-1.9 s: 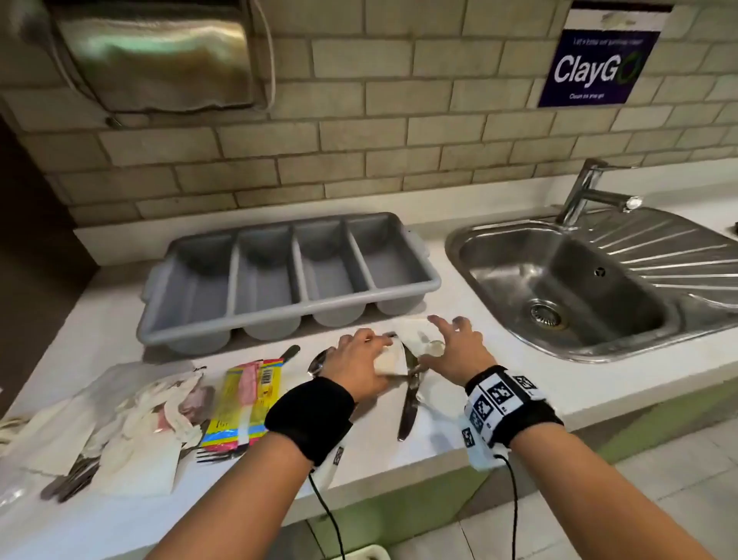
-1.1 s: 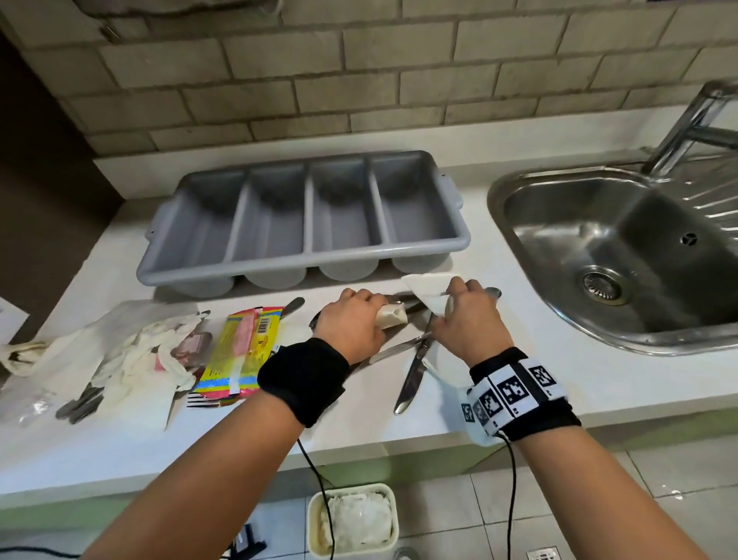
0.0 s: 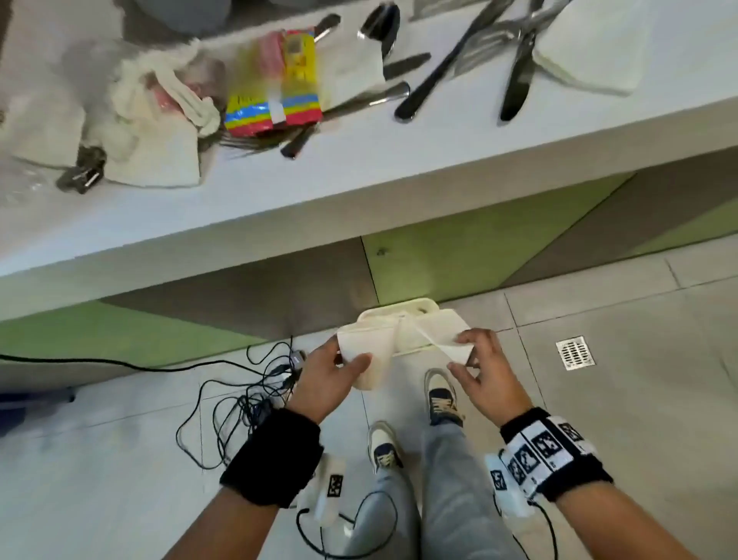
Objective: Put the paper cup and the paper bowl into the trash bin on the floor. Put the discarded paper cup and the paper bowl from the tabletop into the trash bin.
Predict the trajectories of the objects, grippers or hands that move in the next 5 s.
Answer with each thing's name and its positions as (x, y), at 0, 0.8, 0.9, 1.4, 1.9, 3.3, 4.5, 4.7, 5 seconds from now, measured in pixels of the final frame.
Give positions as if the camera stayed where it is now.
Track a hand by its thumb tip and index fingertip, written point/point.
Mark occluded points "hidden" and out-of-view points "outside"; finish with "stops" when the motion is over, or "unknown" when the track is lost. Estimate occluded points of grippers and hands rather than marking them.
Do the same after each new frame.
cream flattened paper cup: (368, 350) (388, 327) stops
white crushed paper cup: (444, 331) (414, 323) stops
crumpled paper cup: (349, 67) (349, 67) (349, 67) (349, 67) (349, 67) outside (350, 318) (339, 344) (365, 341)
flattened white paper bowl: (594, 44) (594, 44) (594, 44) (594, 44) (594, 44) (609, 4) (457, 299) (451, 323) (436, 341)
left hand: (369, 355)/(363, 335) (389, 336)/(379, 320) (387, 334)/(381, 324) (433, 315)/(434, 307) (434, 137)/(435, 117) outside (319, 317)/(316, 297) (313, 335)/(317, 319) (349, 333)/(345, 327)
right hand: (450, 366)/(453, 343) (437, 348)/(428, 326) (440, 350)/(431, 331) (469, 329)/(447, 311) (594, 145)/(570, 118) (625, 19)/(641, 10) (497, 309)/(499, 262) (475, 340)/(490, 284) (455, 361)/(452, 343)

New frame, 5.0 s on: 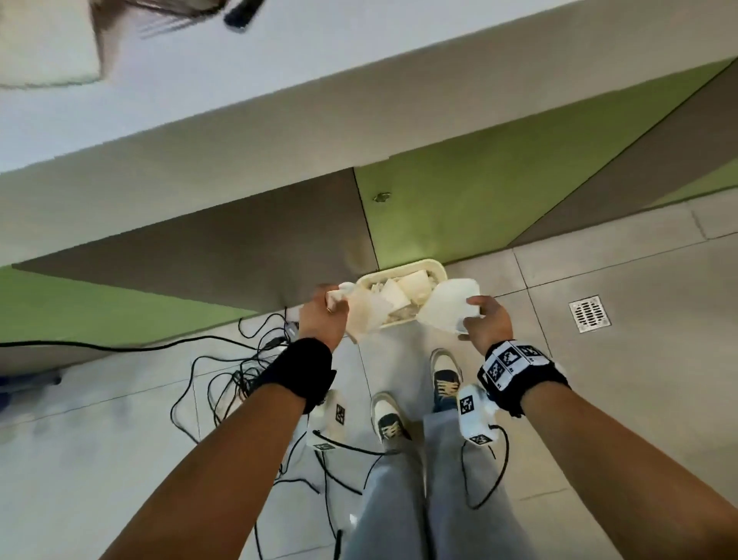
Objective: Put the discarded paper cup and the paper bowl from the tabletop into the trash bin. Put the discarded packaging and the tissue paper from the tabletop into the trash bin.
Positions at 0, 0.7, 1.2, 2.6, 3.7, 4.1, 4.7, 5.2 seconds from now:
crumpled paper cup: (364, 308) (386, 295) (395, 281) hidden hidden hidden hidden hidden
flattened white paper bowl: (450, 305) (422, 290) (420, 281) stops
left hand: (345, 299)/(340, 293) (372, 298)/(365, 299) (390, 295)/(394, 287) outside outside outside outside unknown
right hand: (469, 327)/(465, 307) (430, 307)/(440, 288) (447, 312)/(443, 297) outside outside outside outside unknown

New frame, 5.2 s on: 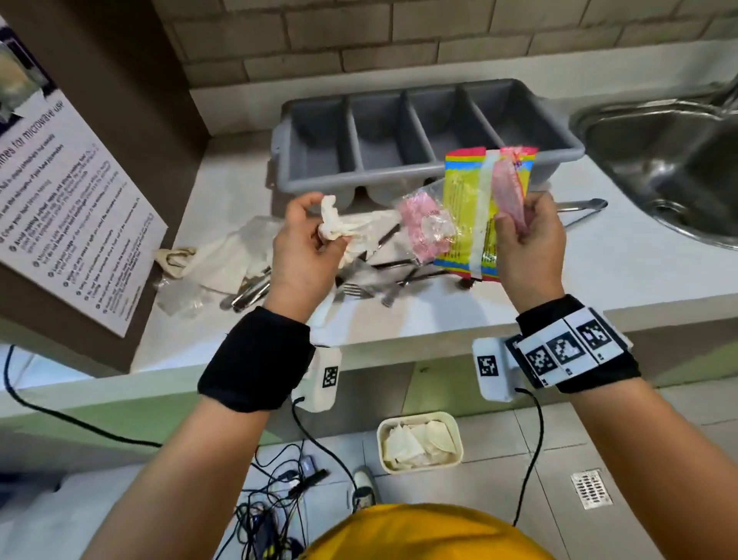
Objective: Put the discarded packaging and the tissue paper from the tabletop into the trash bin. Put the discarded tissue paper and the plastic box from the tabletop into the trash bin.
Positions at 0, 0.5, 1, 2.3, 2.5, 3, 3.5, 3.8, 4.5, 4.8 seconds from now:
crumpled white tissue wad: (352, 225) (475, 392) (425, 443) (415, 430) hidden hidden hidden hidden hidden hidden
yellow and pink packaging: (484, 212) (546, 364) (466, 458) (426, 436) stops
clear plastic wrapper: (256, 240) (256, 240) (256, 240) (256, 240) (256, 240) (256, 240) (256, 240) (256, 240) (279, 229) (287, 232)
left hand: (351, 242)/(337, 205) (466, 398)/(471, 382) (416, 445)/(411, 436) (412, 443)/(413, 438) (433, 444)/(435, 438) (484, 364)/(489, 348) (318, 300)/(319, 286) (242, 258)/(235, 244) (262, 239)/(258, 212) (265, 243)/(275, 231)
right hand: (510, 218)/(509, 208) (583, 392)/(590, 377) (484, 458)/(476, 450) (454, 455)/(453, 442) (470, 463)/(463, 449) (501, 394)/(480, 370) (423, 323)/(407, 311) (338, 283)/(331, 269) (319, 305)/(305, 248) (319, 285)/(313, 239)

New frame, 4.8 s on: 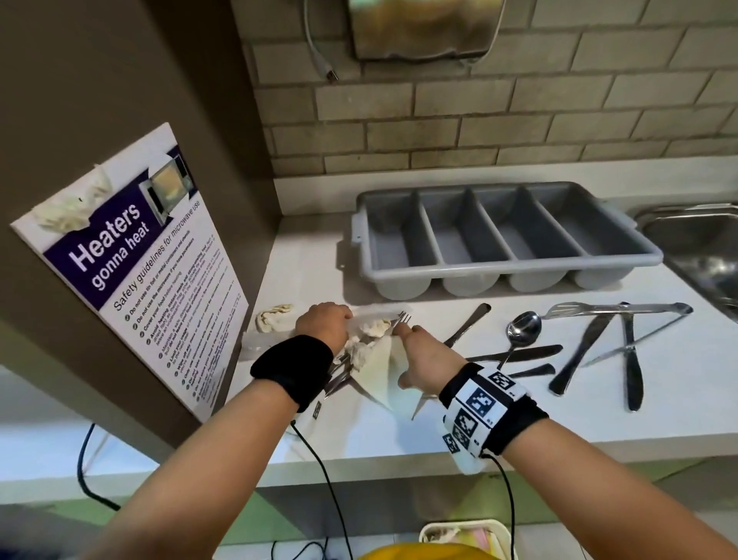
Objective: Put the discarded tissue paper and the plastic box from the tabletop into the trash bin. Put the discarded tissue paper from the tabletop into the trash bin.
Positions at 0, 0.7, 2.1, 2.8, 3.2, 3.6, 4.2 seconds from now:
clear plastic wrapper: (363, 318) (376, 247) (500, 528) (460, 543) (463, 551) (477, 556) hidden
flattened white paper cup: (386, 375) (453, 337) outside (515, 559) (515, 559) (515, 559) hidden
left hand: (344, 329)/(351, 316) (335, 252)/(345, 235) (495, 555)/(491, 548) outside/(456, 557) outside/(459, 559) outside/(456, 544) outside/(554, 559)
right hand: (404, 381)/(396, 330) (480, 340)/(474, 300) outside outside outside outside outside

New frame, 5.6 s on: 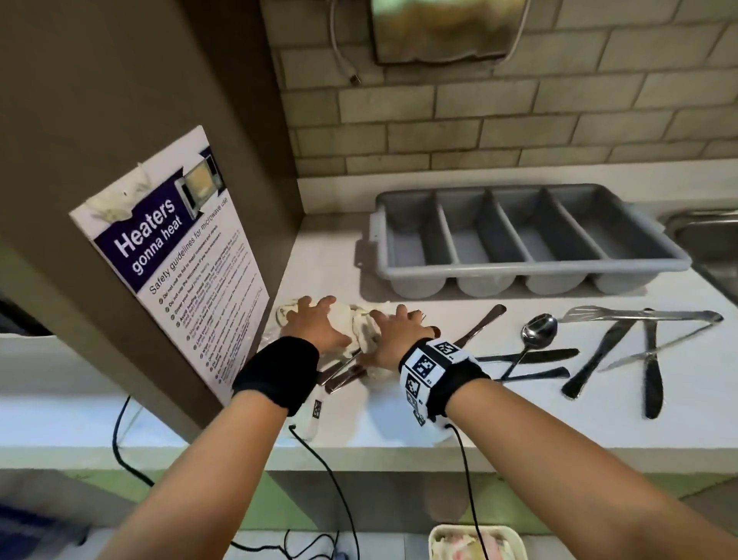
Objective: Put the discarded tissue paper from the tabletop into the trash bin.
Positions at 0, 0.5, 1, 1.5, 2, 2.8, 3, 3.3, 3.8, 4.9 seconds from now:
cream crushed paper piece: (338, 320) (342, 325) (313, 260) (461, 307) (594, 532) (489, 542) (481, 544) (470, 545) (473, 544) hidden
torn white tissue paper: (364, 329) (365, 322) (376, 290) (535, 330) (635, 520) (506, 543) (498, 538) (480, 558) (492, 543) hidden
left hand: (345, 344)/(330, 300) (333, 342)/(330, 306) (300, 270)/(302, 255) (443, 323)/(442, 299) (590, 554)/(581, 522) (477, 541)/(482, 529) (469, 539)/(476, 528) outside/(470, 550) outside/(468, 549) unknown
right hand: (361, 364)/(376, 318) (390, 332)/(388, 341) (423, 296)/(395, 284) (556, 348)/(543, 317) (654, 545)/(648, 506) (510, 558)/(506, 547) (500, 551)/(496, 538) outside/(479, 556) (487, 557)/(491, 537) unknown

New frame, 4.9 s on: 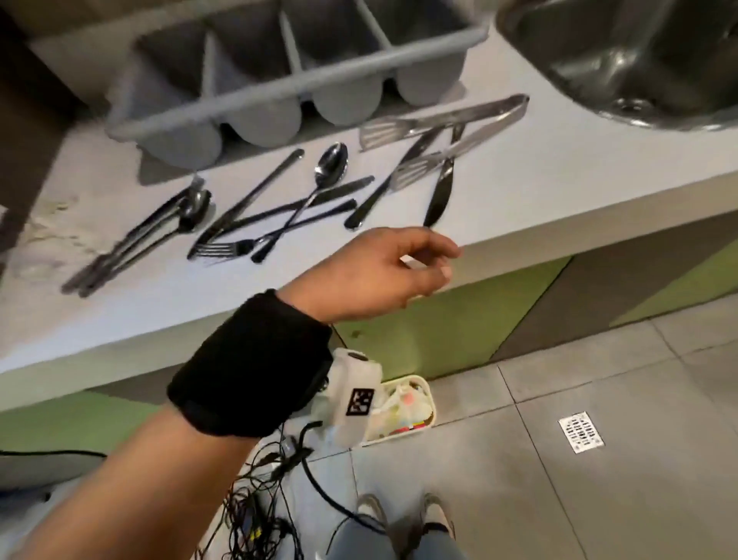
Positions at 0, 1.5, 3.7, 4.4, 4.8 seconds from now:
small twisted tissue scrap: (48, 225) hidden hidden (396, 397) hidden

